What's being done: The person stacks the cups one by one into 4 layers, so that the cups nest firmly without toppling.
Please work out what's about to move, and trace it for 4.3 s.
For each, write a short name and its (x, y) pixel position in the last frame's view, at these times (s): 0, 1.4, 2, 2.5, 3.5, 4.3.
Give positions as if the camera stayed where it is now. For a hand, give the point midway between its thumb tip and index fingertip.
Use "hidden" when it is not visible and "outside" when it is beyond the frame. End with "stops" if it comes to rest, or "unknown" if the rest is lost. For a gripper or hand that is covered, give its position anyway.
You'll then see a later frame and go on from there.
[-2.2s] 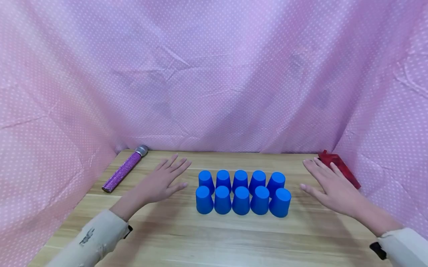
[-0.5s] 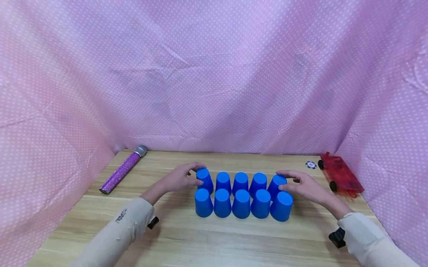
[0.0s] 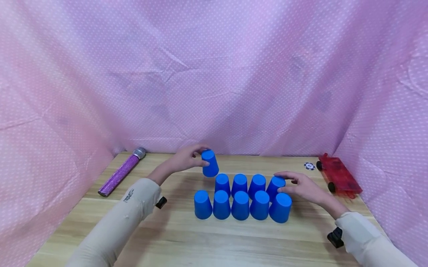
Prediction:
blue plastic cup: (210, 163) (238, 165) (237, 167) stops
blue plastic cup: (276, 186) (276, 186) (276, 186) (275, 186) (274, 178) (254, 164)
left hand: (208, 157) (239, 161) (237, 162) (229, 160) (222, 182) (223, 183)
right hand: (277, 183) (276, 183) (276, 183) (276, 183) (276, 171) (256, 159)

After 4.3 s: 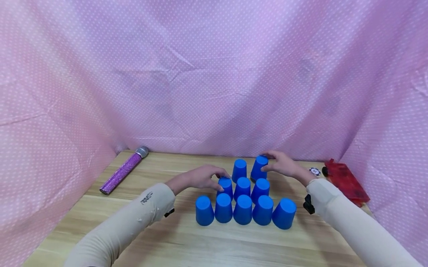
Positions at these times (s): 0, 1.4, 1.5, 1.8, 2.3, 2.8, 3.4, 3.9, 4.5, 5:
blue plastic cup: (225, 187) (225, 187) (225, 187) (225, 187) (225, 187) (225, 187) (224, 183) (221, 174) stops
left hand: (226, 186) (225, 186) (226, 186) (225, 186) (226, 186) (226, 186) (224, 179) (222, 168) stops
right hand: (260, 162) (260, 161) (263, 161) (268, 172) (264, 185) (262, 186) stops

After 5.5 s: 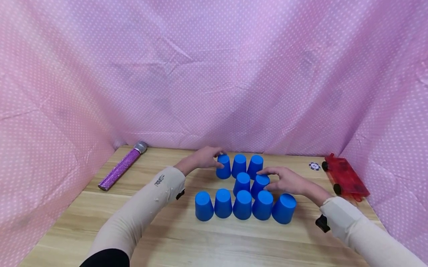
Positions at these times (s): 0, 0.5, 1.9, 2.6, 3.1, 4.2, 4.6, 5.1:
blue plastic cup: (260, 184) (260, 184) (260, 184) (261, 182) (269, 180) (273, 172) stops
left hand: (224, 162) (228, 154) (246, 181) stops
right hand: (261, 182) (261, 181) (261, 181) (261, 179) (271, 173) (274, 165) stops

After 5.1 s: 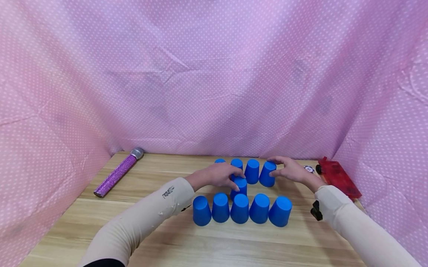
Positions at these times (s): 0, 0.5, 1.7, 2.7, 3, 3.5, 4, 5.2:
blue plastic cup: (239, 187) (239, 187) (239, 187) (239, 187) (239, 187) (239, 187) (237, 168) (227, 152)
right hand: (269, 168) (269, 168) (286, 202) (281, 208) stops

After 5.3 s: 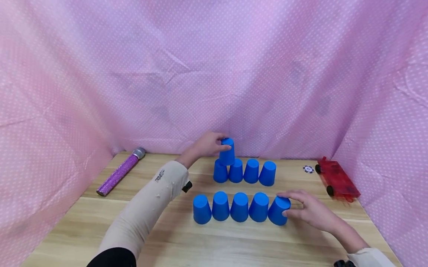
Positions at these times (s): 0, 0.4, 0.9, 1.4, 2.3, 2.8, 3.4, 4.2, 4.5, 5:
blue plastic cup: (279, 211) (279, 211) (279, 211) (279, 211) (279, 211) (279, 211) (279, 211) (279, 211) (277, 211) (281, 196)
left hand: (228, 143) (229, 143) (229, 144) (229, 145) (210, 156) (200, 200) (201, 202) stops
right hand: (279, 205) (279, 205) (279, 205) (279, 205) (279, 205) (279, 204) (279, 204) (279, 205) (279, 205) (283, 190)

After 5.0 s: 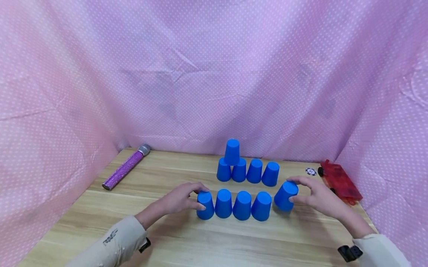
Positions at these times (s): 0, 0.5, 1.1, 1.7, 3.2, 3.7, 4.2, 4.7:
blue plastic cup: (286, 196) (284, 169) (277, 154) (269, 153) stops
right hand: (288, 189) (288, 163) (280, 147) (270, 146) stops

